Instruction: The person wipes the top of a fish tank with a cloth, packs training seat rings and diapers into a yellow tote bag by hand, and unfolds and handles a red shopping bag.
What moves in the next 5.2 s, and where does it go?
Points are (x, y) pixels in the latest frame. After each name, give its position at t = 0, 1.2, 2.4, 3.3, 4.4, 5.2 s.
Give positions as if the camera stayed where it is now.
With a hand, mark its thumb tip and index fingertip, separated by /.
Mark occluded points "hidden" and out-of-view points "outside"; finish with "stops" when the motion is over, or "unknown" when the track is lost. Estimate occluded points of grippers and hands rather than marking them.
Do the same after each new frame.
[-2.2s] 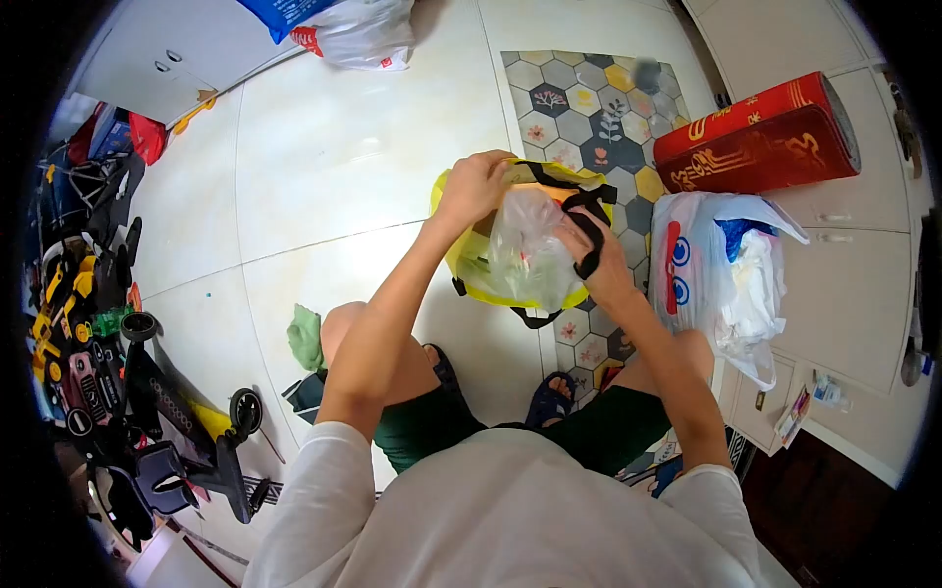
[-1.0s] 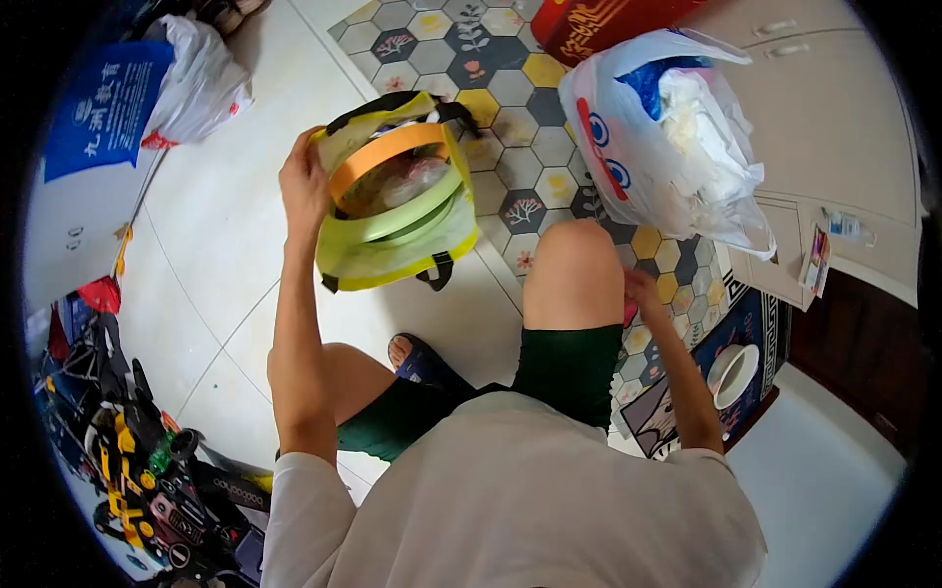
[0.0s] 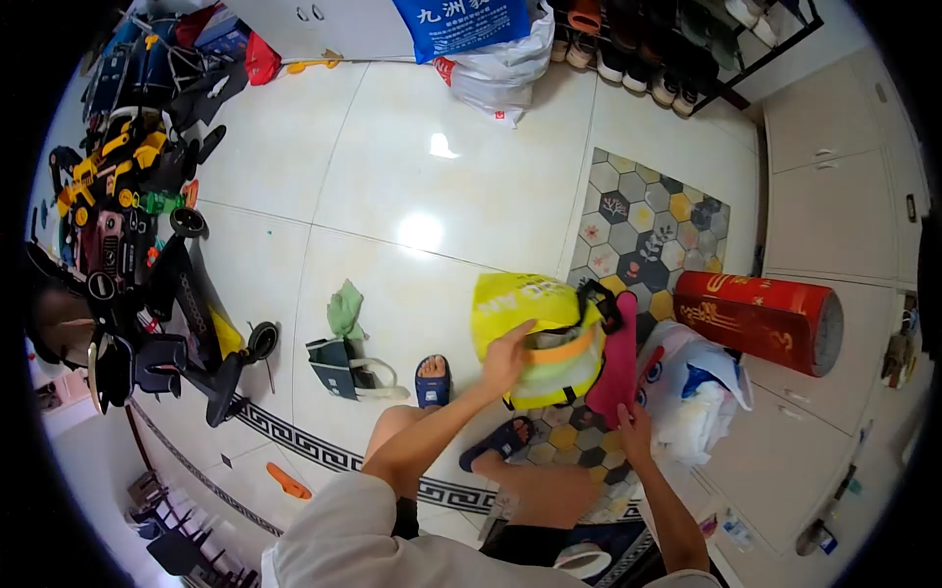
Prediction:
yellow tote bag: (539, 338) (91, 415) hidden hidden hidden hidden

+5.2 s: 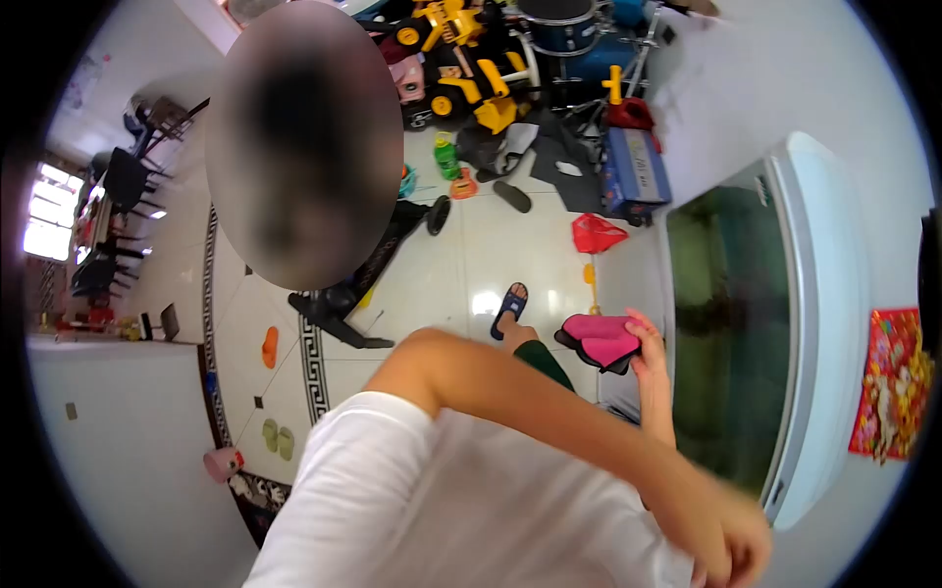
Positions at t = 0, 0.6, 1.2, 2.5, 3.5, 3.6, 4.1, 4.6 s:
pink cloth with black trim: (601, 340) (568, 210) (541, 258) (833, 246) (847, 280) (849, 280) (849, 271) (848, 265)
smartphone: hidden (325, 219) hidden (441, 174) (558, 95) (566, 92) (566, 104) (564, 101)
left hand: (713, 572)/(725, 570) (341, 293)/(343, 287) (314, 262)/(315, 254) (445, 166)/(445, 176) (556, 76)/(562, 92) (563, 72)/(570, 87) (565, 87)/(567, 96) (569, 79)/(569, 94)
right hand: (628, 324)/(627, 309) (583, 209)/(579, 200) (555, 263)/(555, 255) (895, 275)/(894, 270) (858, 250)/(866, 259) (859, 250)/(867, 258) (858, 246)/(866, 256) (858, 240)/(866, 250)

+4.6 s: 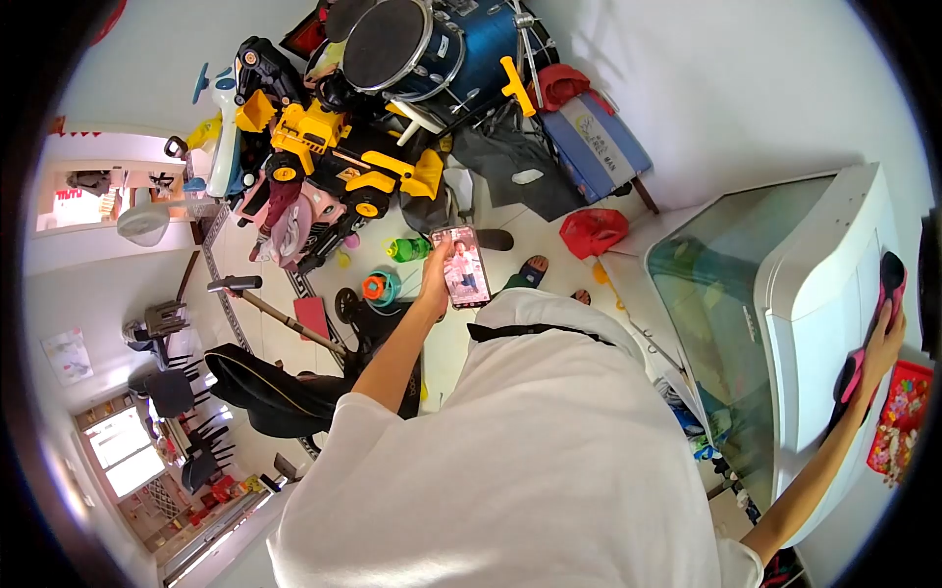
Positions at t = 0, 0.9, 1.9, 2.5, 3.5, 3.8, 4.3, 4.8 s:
pink cloth with black trim: (871, 335) (870, 336) (833, 307) (858, 219) (818, 429) (825, 343) (822, 446) (830, 378)
smartphone: (461, 266) (467, 264) (468, 258) (467, 271) (472, 228) (463, 196) (463, 194) (473, 226)
left hand: (448, 237)/(462, 242) (451, 237)/(467, 241) (438, 222)/(467, 227) (433, 238)/(469, 243) (437, 188)/(479, 204) (436, 159)/(466, 176) (443, 161)/(463, 172) (448, 191)/(472, 200)
right hand: (889, 306)/(899, 301) (889, 306)/(900, 301) (847, 315)/(849, 281) (870, 209)/(865, 189) (820, 441)/(814, 453) (832, 345)/(854, 325) (824, 460)/(840, 452) (839, 372)/(853, 354)

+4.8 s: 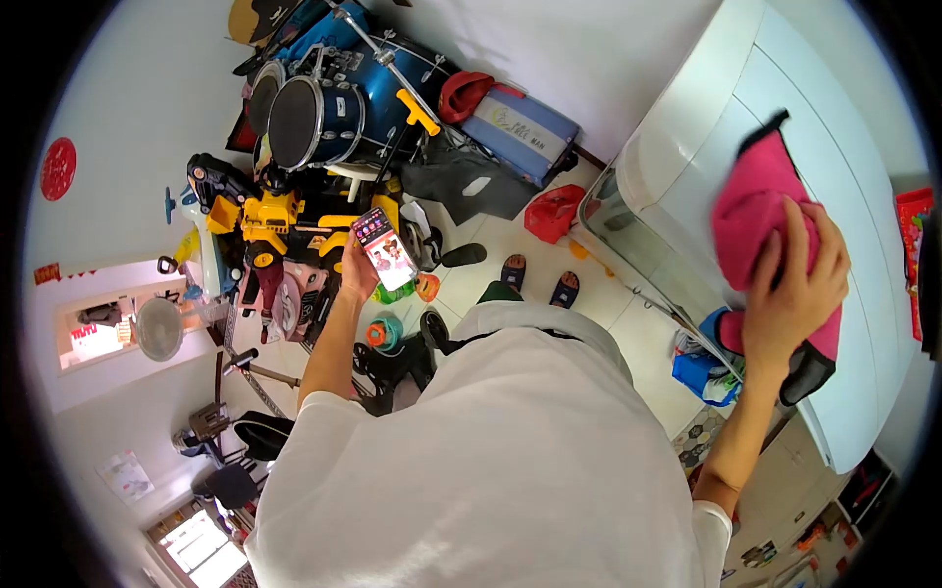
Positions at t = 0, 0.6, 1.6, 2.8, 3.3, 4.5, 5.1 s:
pink cloth with black trim: (773, 250) (832, 328) (837, 346) (852, 329) (843, 327) (487, 282) (484, 319)
smartphone: (386, 250) (412, 297) (411, 309) (405, 490) (387, 454) hidden hidden
left hand: (350, 230)/(380, 229) (382, 292)/(407, 276) (383, 293)/(419, 275) (388, 493)/(396, 476) (379, 460)/(379, 451) (500, 303)/(480, 280) (485, 320)/(486, 323)
right hand: (784, 236)/(792, 203) (851, 331)/(864, 308) (857, 341)/(870, 321) (874, 308)/(890, 292) (878, 310)/(894, 285) (494, 274)/(489, 264) (562, 209)/(561, 196)

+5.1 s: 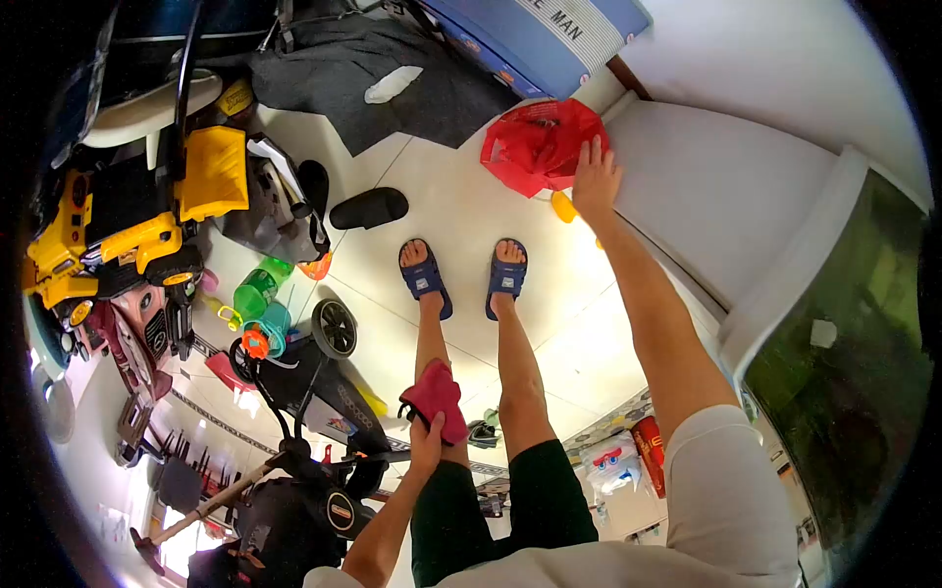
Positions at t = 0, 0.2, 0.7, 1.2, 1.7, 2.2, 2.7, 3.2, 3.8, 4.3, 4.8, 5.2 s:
pink cloth with black trim: (436, 400) (438, 369) (420, 370) (432, 342) (420, 289) (412, 281) (418, 294) (419, 291) (396, 306) (343, 394) (323, 468) (328, 469)
red shopping bag: (542, 146) (541, 147) (405, 290) (452, 280) (460, 257) (468, 268) (454, 262) (453, 260) (428, 265) (388, 316) (341, 406) (347, 413)
yellow toy shovel: (571, 215) (571, 215) (571, 215) (571, 215) (571, 215) (571, 215) (571, 215) (573, 244) (543, 282) (552, 366) (338, 269) (208, 219)
white cable and translucent strip: hidden hidden (517, 160) (517, 160) (517, 160) (509, 172) (508, 170) (567, 222) (536, 259) (556, 310) (372, 142) (199, 144)
left hand: (441, 412)/(438, 402) (444, 403)/(443, 394) (392, 361)/(410, 346) (441, 331)/(434, 319) (449, 302)/(435, 296) (453, 306)/(435, 295) (445, 304)/(432, 298) (445, 302)/(434, 298) (431, 322)/(412, 311) (379, 414)/(355, 393) (345, 471)/(339, 459) (349, 475)/(349, 463)
right hand: (583, 167)/(586, 142) (577, 188)/(577, 171) (459, 346)/(462, 341) (463, 303)/(465, 312) (523, 176)/(536, 169) (520, 221)/(531, 208) (514, 219)/(515, 212) (579, 236)/(589, 245) (538, 275)/(542, 284) (542, 354)/(537, 361) (316, 276)/(325, 262) (200, 242)/(201, 239)

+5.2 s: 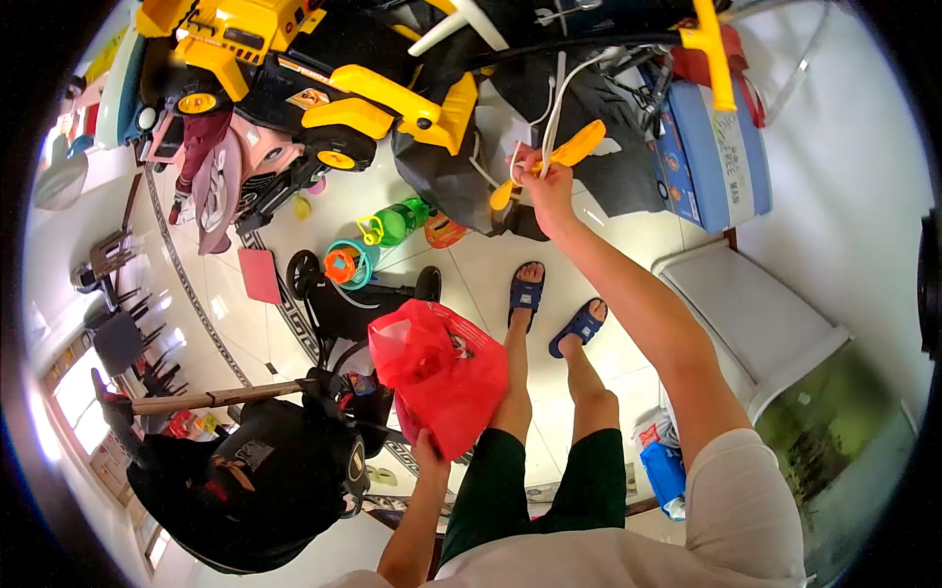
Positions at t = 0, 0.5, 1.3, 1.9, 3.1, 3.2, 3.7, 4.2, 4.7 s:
pink cloth with black trim: (403, 415) (412, 407) (428, 392) (482, 365) (637, 548) (643, 582) outside (614, 576) outside
red shopping bag: (439, 372) (450, 367) (466, 335) (578, 337) (643, 544) (634, 545) (627, 576) outside outside
yellow toy shovel: (548, 165) (507, 154) (509, 162) stops
white cable and translucent strip: (556, 106) (501, 117) (485, 116) (485, 116) hidden hidden hidden hidden hidden
left hand: (428, 427)/(427, 417) (430, 416)/(440, 407) (453, 399)/(445, 387) (520, 399)/(495, 374) (625, 561)/(632, 551) (641, 584)/(642, 577) outside (645, 575)/(658, 561) outside
right hand: (515, 170)/(527, 171) (484, 159)/(488, 148) (509, 210)/(510, 203) (648, 385)/(648, 371) (634, 556)/(642, 552) (629, 557)/(637, 552) (613, 586)/(622, 583) outside outside

